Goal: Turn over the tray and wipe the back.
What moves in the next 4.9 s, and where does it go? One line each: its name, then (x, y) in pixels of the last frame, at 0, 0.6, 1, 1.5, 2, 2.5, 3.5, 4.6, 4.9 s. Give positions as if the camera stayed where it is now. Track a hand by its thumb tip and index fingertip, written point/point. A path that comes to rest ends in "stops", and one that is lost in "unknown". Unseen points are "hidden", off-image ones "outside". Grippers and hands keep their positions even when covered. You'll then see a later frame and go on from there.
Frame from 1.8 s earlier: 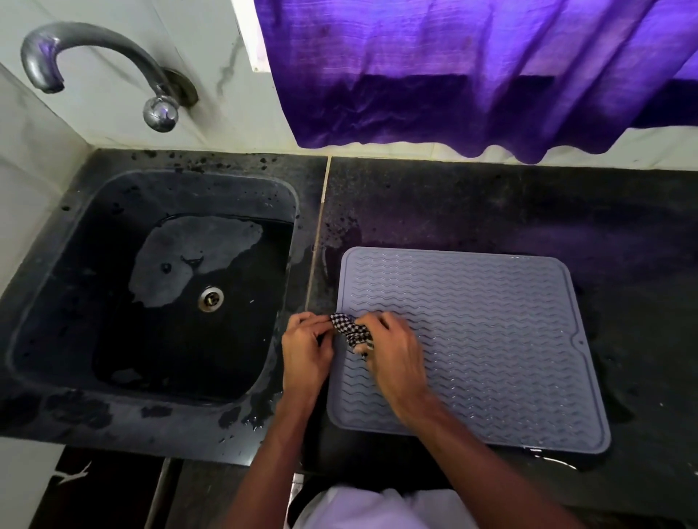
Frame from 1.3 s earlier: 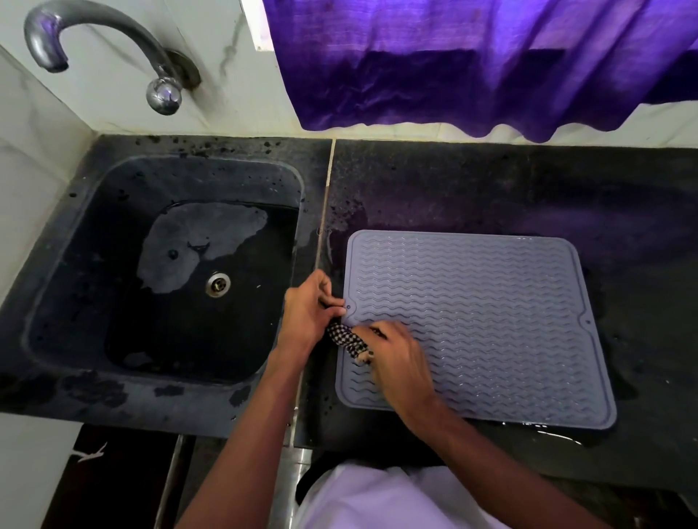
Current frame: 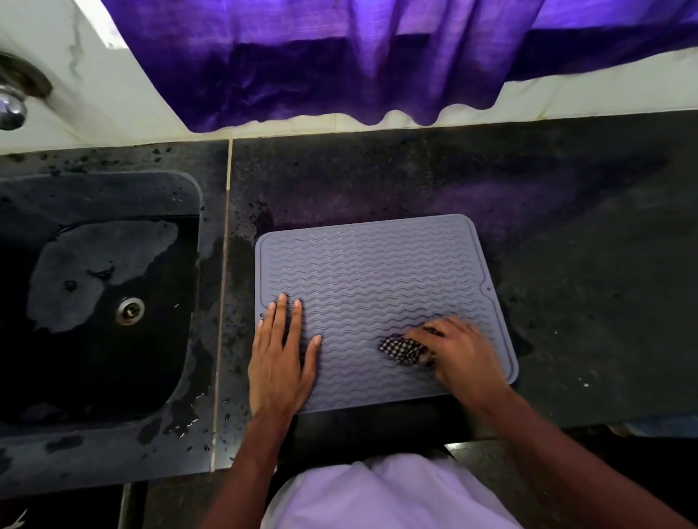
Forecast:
black-and-white checkered cloth: (407, 349) (389, 321) (459, 293) (446, 263) (436, 236) (441, 270) (434, 326) (464, 294) (399, 297)
left hand: (313, 337)/(292, 304) (314, 337)/(291, 303) (315, 336)/(292, 303) (315, 337)/(292, 304) (315, 337)/(293, 304) (316, 337)/(294, 303) (315, 336)/(293, 303) (272, 316)/(274, 294) (269, 316)/(274, 298)
right hand: (442, 379)/(410, 339) (413, 345)/(392, 307) (471, 310)/(460, 276) (460, 283)/(444, 253) (454, 242)/(434, 220) (455, 284)/(437, 261) (432, 347)/(439, 315) (461, 289)/(475, 269) (392, 304)/(408, 279)

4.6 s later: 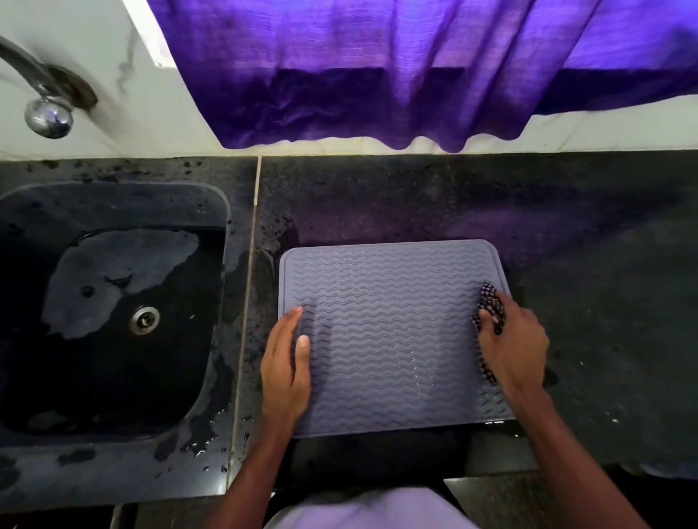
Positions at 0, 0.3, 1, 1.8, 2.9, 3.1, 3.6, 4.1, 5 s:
black-and-white checkered cloth: (491, 320) (425, 319) (389, 305) (388, 266) (329, 274) (289, 276) (345, 268) (466, 274) (573, 294)
left hand: (300, 333)/(300, 311) (297, 333)/(300, 315) (317, 337)/(306, 314) (327, 339)/(313, 318) (300, 336)/(299, 314) (292, 352)/(294, 319) (314, 318)/(307, 292) (335, 316)/(317, 284) (389, 337)/(378, 319)
right hand: (488, 315)/(501, 295) (419, 326)/(435, 302) (377, 291)/(387, 272) (379, 272)/(392, 246) (319, 277)/(332, 250) (281, 286)/(292, 255) (331, 260)/(344, 248) (466, 261)/(476, 244) (580, 274)/(581, 272)

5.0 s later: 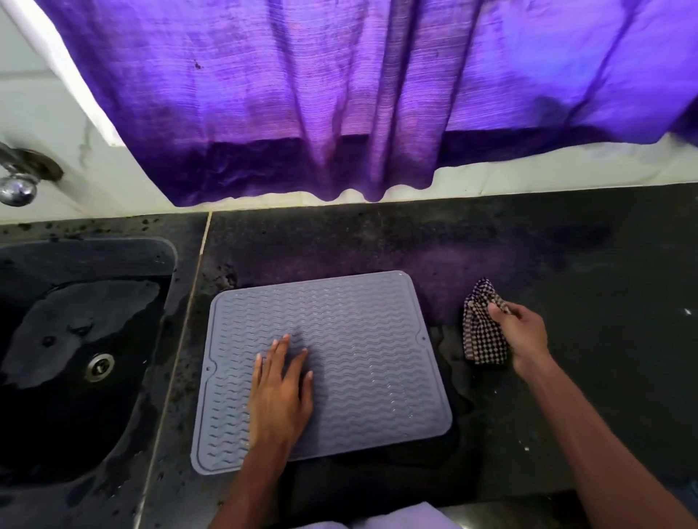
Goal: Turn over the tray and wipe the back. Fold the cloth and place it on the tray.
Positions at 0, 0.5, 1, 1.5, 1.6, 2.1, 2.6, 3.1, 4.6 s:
black-and-white checkered cloth: (484, 324) (470, 323) (385, 348) (319, 344) (311, 341) (313, 347) (305, 358) (276, 363) (477, 334)
left hand: (305, 373)/(301, 355) (339, 367)/(336, 351) (370, 339)/(364, 339) (296, 324)/(296, 323) (294, 318)/(293, 317) (254, 322)/(251, 325) (264, 346)/(248, 330) (253, 336)/(250, 330) (460, 338)/(459, 312)
right hand: (487, 305)/(491, 303) (481, 306)/(480, 297) (404, 325)/(398, 312) (359, 320)/(358, 321) (326, 343)/(341, 328) (371, 321)/(367, 331) (342, 318)/(355, 319) (296, 338)/(304, 337) (502, 330)/(510, 311)

